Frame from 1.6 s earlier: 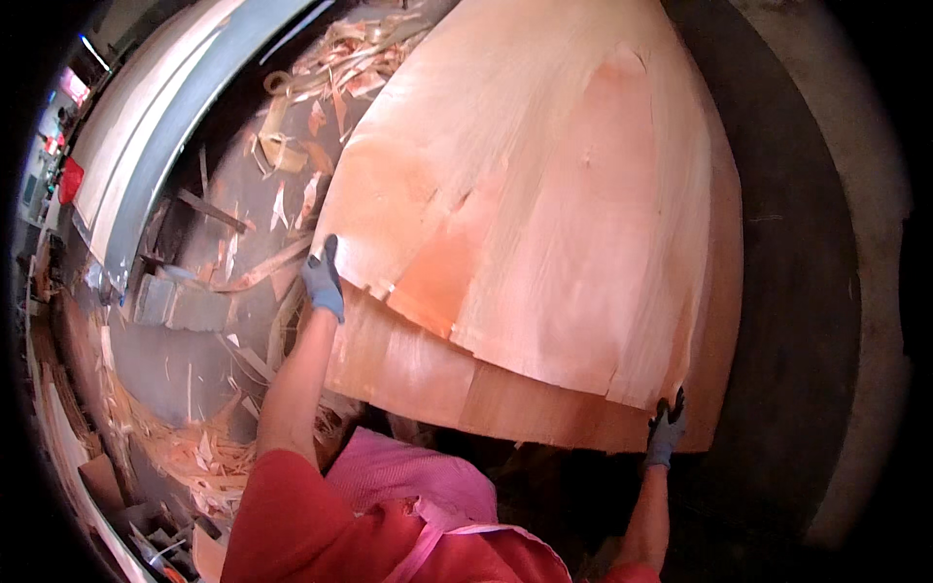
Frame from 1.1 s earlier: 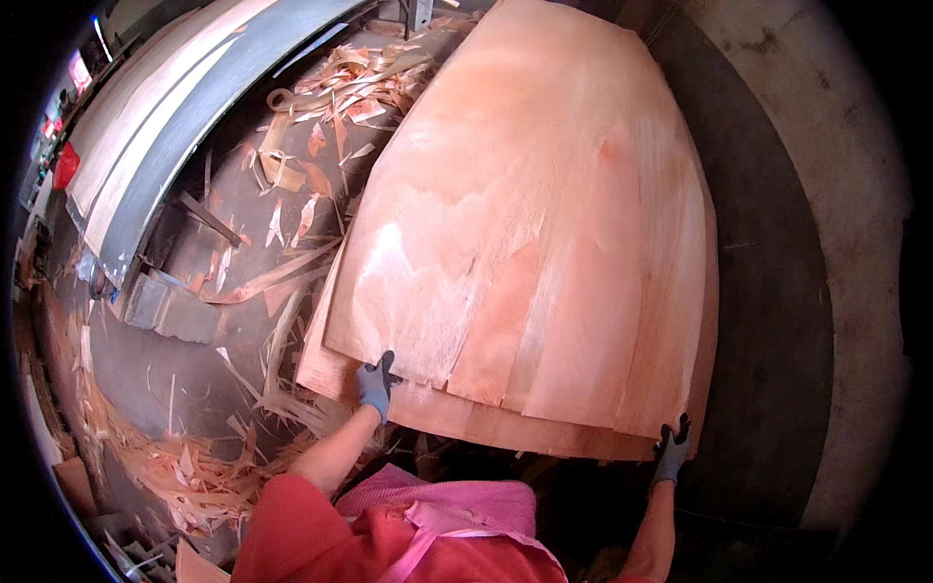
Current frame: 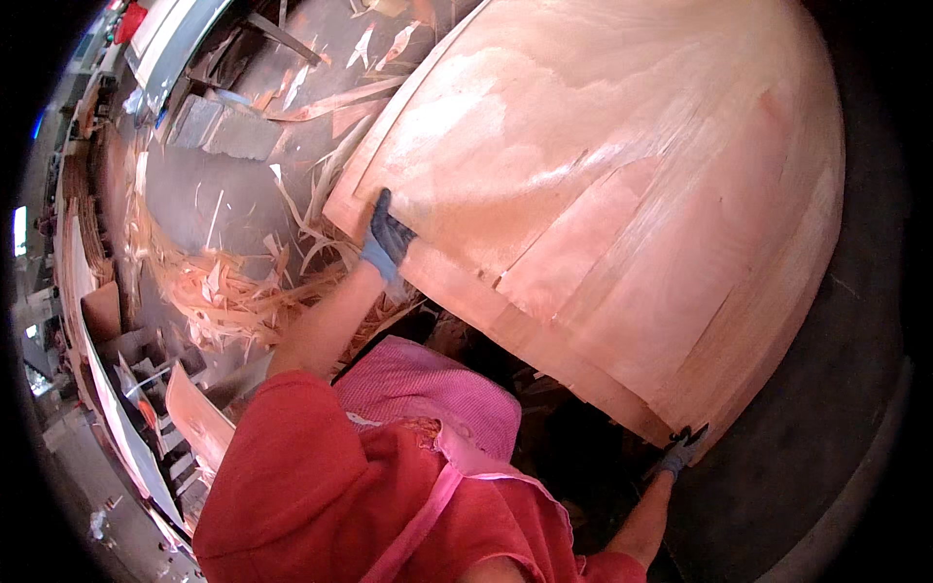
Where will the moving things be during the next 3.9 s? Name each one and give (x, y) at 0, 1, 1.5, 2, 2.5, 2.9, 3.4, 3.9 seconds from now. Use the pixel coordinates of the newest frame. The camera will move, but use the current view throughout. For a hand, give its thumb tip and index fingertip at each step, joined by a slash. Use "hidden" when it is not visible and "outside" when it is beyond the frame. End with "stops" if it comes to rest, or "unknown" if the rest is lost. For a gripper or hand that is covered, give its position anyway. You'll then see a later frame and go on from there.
large pinkish veneer sheet: (612, 168) (656, 132) (596, 169) (585, 199) (565, 241) (660, 166) stops
left hand: (388, 185)/(413, 185) (371, 202)/(373, 205) (355, 215)/(361, 222) (360, 220)/(363, 227) (428, 286)/(433, 251) (469, 286)/(485, 232) (467, 291)/(482, 236) (463, 288)/(483, 241)
right hand: (687, 431)/(705, 424) (686, 430)/(704, 429) (666, 430)/(687, 426) (667, 437)/(685, 431) (657, 428)/(678, 423) (635, 440)/(654, 442) (660, 500)/(677, 499) (710, 516)/(724, 515)

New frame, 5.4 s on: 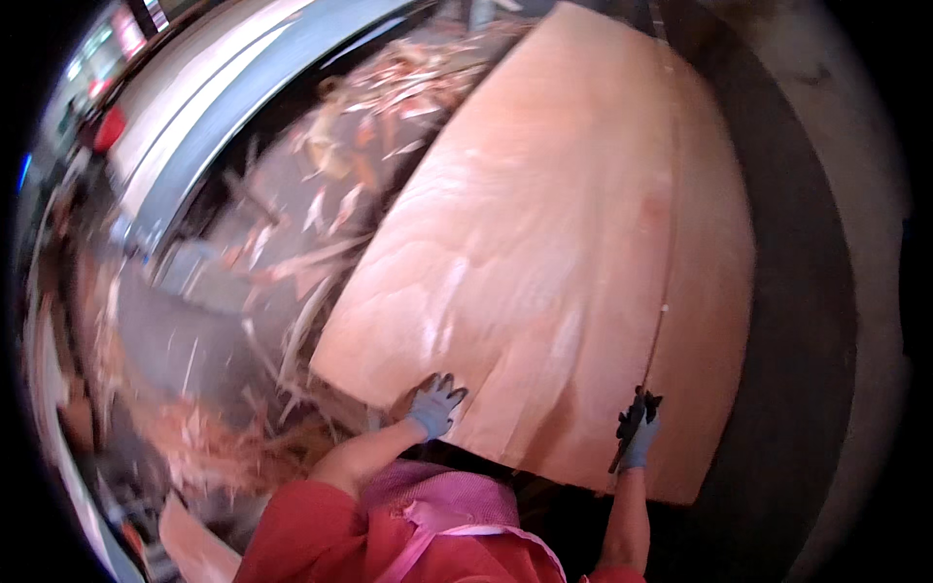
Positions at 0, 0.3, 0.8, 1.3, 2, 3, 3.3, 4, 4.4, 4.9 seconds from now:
long thin bamboo stick: (669, 248) (619, 225) (387, 174) (247, 116) (214, 83) (175, 97) (184, 81) (176, 102) (169, 103) (161, 108)
long pale veneer offcut: (216, 87) (216, 87) (216, 87) (216, 87) (176, 149) (98, 402) (116, 386) hidden hidden hidden
left hand: (450, 422)/(461, 392) (459, 428)/(464, 401) (261, 490)/(253, 485) (200, 442)/(187, 438) (154, 204)/(145, 205) (85, 430)/(87, 433) (90, 377)/(94, 384) (98, 252)/(96, 245) (124, 161)/(127, 143) (126, 163)/(133, 149)
right hand: (649, 396)/(638, 389) (610, 361)/(608, 363) (371, 296)/(375, 295) (255, 235)/(260, 237) (225, 203)/(230, 189) (157, 172)/(161, 176) (160, 153)/(166, 157) (152, 174)/(156, 172) (140, 184)/(145, 180) (128, 182)/(136, 180)

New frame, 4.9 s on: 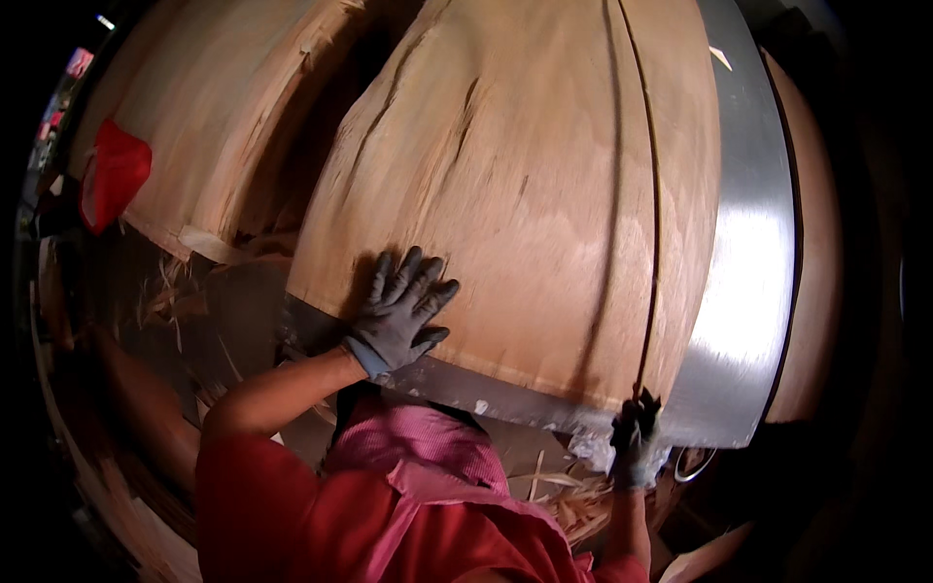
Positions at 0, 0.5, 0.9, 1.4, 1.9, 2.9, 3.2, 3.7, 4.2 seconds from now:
long thin bamboo stick: (655, 204) (604, 172) (589, 120) (566, 224) (566, 224) (566, 224) (571, 184) (510, 380) (561, 201)
cracked tan veneer sheet: (525, 189) (525, 189) (525, 189) (525, 189) (599, 208) (610, 228) (632, 200) (590, 142) (558, 124)
left hand: (443, 331)/(452, 282) (340, 286)/(349, 243) (364, 285)/(381, 246) (395, 286)/(421, 258) (506, 311)/(527, 291) (610, 327)/(596, 325) (575, 304)/(566, 298) (412, 235)/(413, 227) (391, 262)/(394, 253)
right hand: (634, 407)/(638, 389) (566, 349)/(575, 332) (540, 397)/(556, 383) (616, 430)/(635, 422) (638, 407)/(644, 408) (568, 416)/(588, 406) (503, 452)/(507, 435) (501, 402)/(508, 386) (515, 379)/(532, 360)

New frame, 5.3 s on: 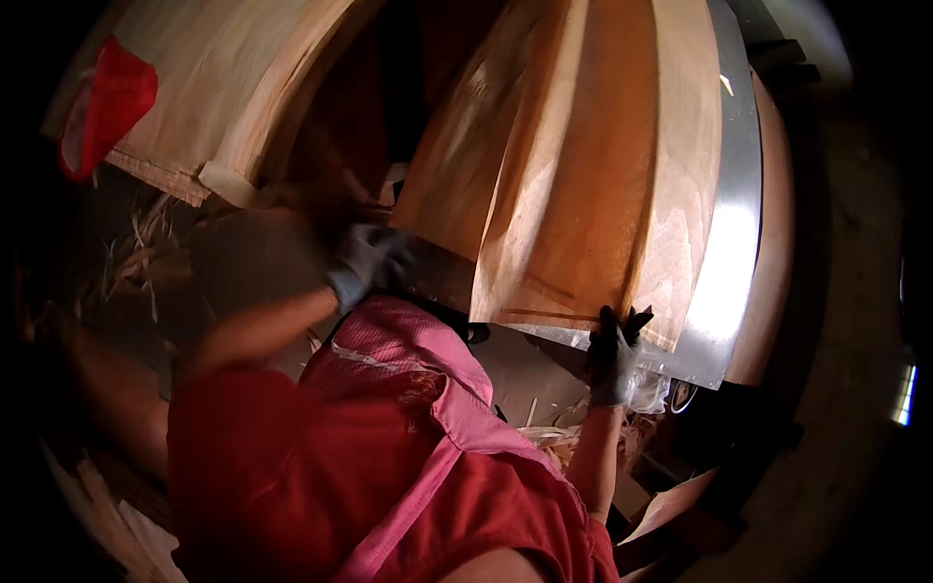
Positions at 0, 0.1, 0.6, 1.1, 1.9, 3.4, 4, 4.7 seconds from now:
long thin bamboo stick: (644, 219) (653, 228) (662, 211) (701, 222) (744, 263) (699, 361) (670, 379) (687, 357)
cracked tan veneer sheet: (583, 168) (587, 178) (564, 170) (579, 148) (667, 121) (706, 246) (717, 260) (721, 228)
left hand: (411, 238)/(412, 237) (368, 225)/(366, 216) (378, 219)/(378, 211) (333, 191)/(336, 173) (526, 185)/(533, 174) (629, 350)/(635, 342) (640, 324)/(657, 307) (633, 299)/(641, 277)
right hand: (609, 314)/(618, 305) (614, 318)/(623, 309) (609, 334)/(628, 317) (628, 363)/(646, 344) (685, 363)/(692, 353) (703, 379)/(712, 372) (686, 403)/(691, 399) (706, 381)/(719, 374)

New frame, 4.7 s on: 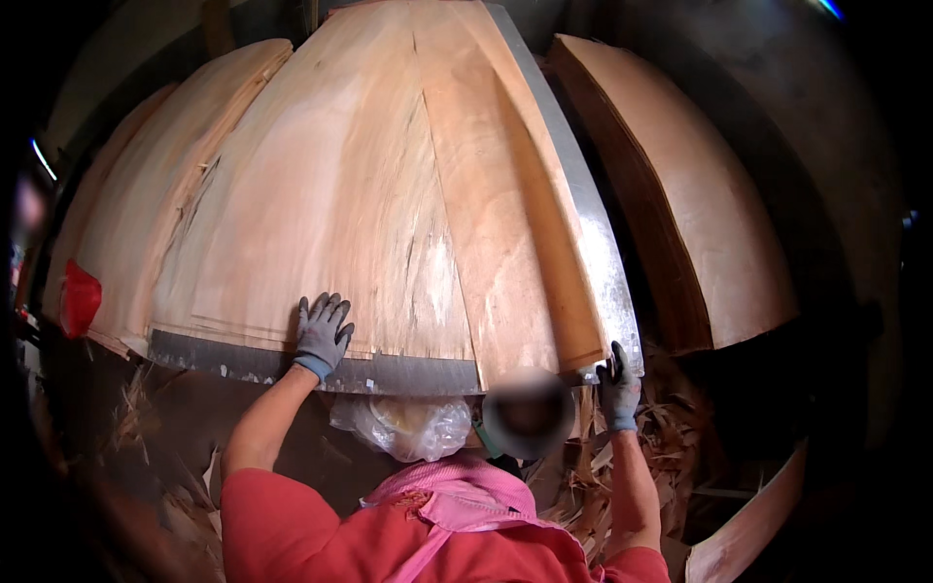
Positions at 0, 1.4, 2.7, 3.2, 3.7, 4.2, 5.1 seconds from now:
long thin bamboo stick: (604, 357) (646, 389) (698, 360) (722, 393) stops
cracked tan veneer sheet: (415, 197) (472, 214) (582, 256) stops
left hand: (350, 330)/(345, 306) (397, 366)/(389, 333) (600, 389)/(623, 356) (596, 385)/(622, 357) (595, 372)/(628, 352) (591, 362)/(624, 343) (575, 365)/(605, 351)
right hand: (602, 371)/(617, 348) (638, 403)/(641, 398) (690, 417)/(699, 406) (634, 458)/(633, 457) (533, 503)/(537, 497) (523, 537)/(526, 533) (549, 554)/(548, 550)

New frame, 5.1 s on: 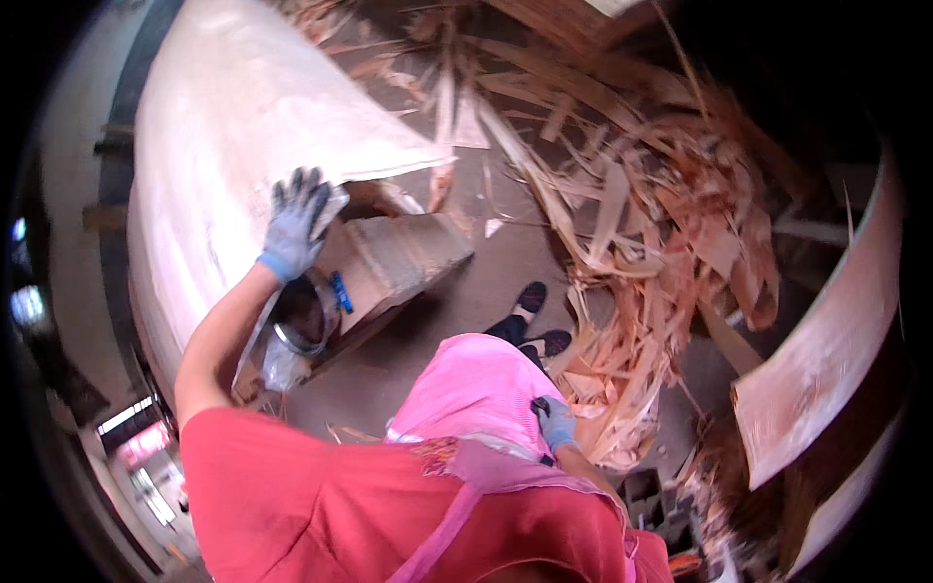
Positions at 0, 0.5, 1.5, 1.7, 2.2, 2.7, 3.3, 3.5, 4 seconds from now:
narrow pinkish veneer strip: hidden hidden hidden hidden (683, 257) (673, 257) (679, 255) (672, 255) (653, 297)
left hand: (318, 229)/(333, 188) (479, 326)/(492, 290) (501, 222)/(503, 217) (463, 217)/(469, 210) (465, 222)/(472, 218) (470, 200)/(474, 203) (538, 188)/(540, 184) (575, 187)/(576, 184) (570, 194)/(575, 190)
right hand: (540, 406)/(541, 399) (646, 347)/(643, 338) (692, 287)/(697, 288) (703, 247)/(715, 237) (618, 288)/(620, 288) (677, 268)/(680, 270) (658, 303)/(661, 301) (646, 312)/(646, 312) (620, 354)/(622, 353)

